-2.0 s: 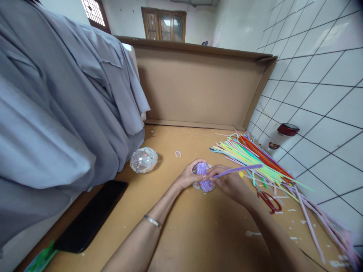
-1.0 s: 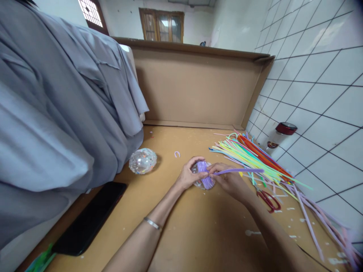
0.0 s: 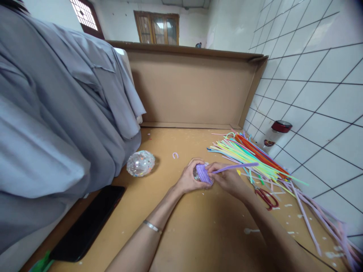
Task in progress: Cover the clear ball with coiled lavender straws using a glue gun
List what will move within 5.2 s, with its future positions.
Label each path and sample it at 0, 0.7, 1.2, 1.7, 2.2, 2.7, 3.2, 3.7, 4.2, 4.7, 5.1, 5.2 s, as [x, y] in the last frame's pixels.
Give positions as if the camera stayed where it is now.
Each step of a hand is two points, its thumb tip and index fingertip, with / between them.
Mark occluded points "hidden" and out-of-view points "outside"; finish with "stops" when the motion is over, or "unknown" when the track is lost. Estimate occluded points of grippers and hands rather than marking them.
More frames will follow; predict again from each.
clear ball with lavender coils: [203, 175] [203, 175] [203, 175] [204, 175] [203, 175] [205, 178] [206, 180] [207, 179] [202, 173] [197, 169] stops
lavender straw: [234, 166] [234, 166] [234, 166] [232, 168] [180, 139] [186, 146] [230, 156] [226, 169] [164, 167] [172, 148] [171, 146] [179, 145]
yellow glue gun: [239, 172] [239, 172] [239, 172] [239, 172] [239, 172] [239, 172] [239, 172] [239, 172] [239, 172] [226, 171] [230, 168] [232, 161]
left hand: [210, 188]/[204, 164] [210, 184]/[206, 162] [211, 189]/[206, 163] [212, 188]/[206, 164] [206, 179]/[201, 163] [208, 185]/[206, 166] [210, 188]/[210, 167] [211, 188]/[211, 168] [204, 176]/[200, 162] [198, 169]/[194, 157] stops
right hand: [210, 174]/[209, 177] [211, 173]/[209, 176] [210, 173]/[207, 174] [209, 172]/[207, 173] [210, 169]/[207, 162] [209, 171]/[203, 166] [210, 169]/[206, 171] [218, 166]/[211, 167] [226, 159]/[230, 160] [225, 174]/[236, 175] [232, 171]/[240, 172] [232, 165]/[241, 167]

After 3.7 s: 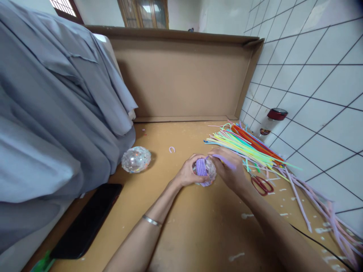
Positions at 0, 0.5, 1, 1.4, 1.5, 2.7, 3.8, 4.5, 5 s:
clear ball with lavender coils: [204, 171] [199, 165] [194, 161] [193, 161] [194, 162] [201, 169] stops
lavender straw: [222, 159] [160, 161] [167, 142] [166, 140] [174, 139] [186, 154] [188, 162] [182, 167] [185, 162]
yellow glue gun: [236, 163] [236, 163] [223, 161] [227, 158] [228, 150] [222, 150] stops
left hand: [208, 179]/[207, 159] [201, 168]/[196, 154] [195, 162]/[190, 150] [195, 162]/[190, 150] [196, 163]/[191, 151] [205, 173]/[201, 157] stops
right hand: [214, 156]/[207, 159] [222, 149]/[227, 151] [222, 165]/[233, 165] [229, 161]/[237, 161] [228, 155]/[237, 157] [224, 155]/[228, 154] [222, 156]/[228, 157] stops

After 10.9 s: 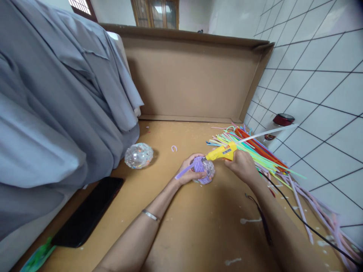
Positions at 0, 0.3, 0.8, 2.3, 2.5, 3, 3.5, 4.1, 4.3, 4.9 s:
lavender straw: [185, 170] [184, 166] [185, 168] hidden hidden hidden [234, 163] [238, 170] [238, 172] [238, 173]
yellow glue gun: [225, 152] [225, 152] [225, 152] [228, 160] [233, 161] [243, 165] stops
right hand: [225, 158]/[232, 162] [225, 159]/[232, 163] [226, 159]/[232, 163] [227, 163]/[236, 165] [233, 165]/[241, 166] [211, 162]/[208, 151] [212, 163]/[207, 164] [211, 167]/[209, 169] [211, 169]/[210, 172] [209, 170]/[209, 174]

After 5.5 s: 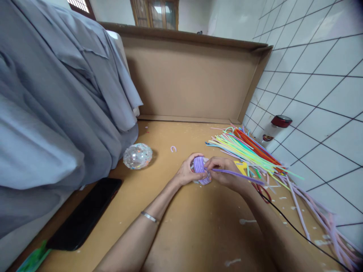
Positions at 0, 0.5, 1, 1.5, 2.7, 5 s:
lavender straw: [237, 174] [236, 174] [236, 173] [236, 173] [237, 172] [215, 168]

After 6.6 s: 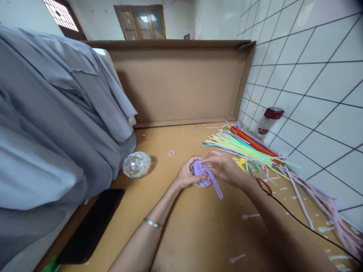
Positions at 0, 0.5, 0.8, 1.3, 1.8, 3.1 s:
lavender straw: [214, 181] [216, 182] [213, 179] [214, 188] [209, 181] [208, 163]
left hand: [206, 179]/[202, 161] [205, 179]/[203, 159] [205, 177]/[202, 159] [205, 178]/[202, 159] [205, 177]/[201, 159] [205, 171]/[200, 155]
right hand: [207, 168]/[199, 165] [203, 171]/[195, 160] [203, 181]/[196, 162] [203, 181]/[196, 163] [202, 180]/[196, 162] [203, 176]/[199, 159]

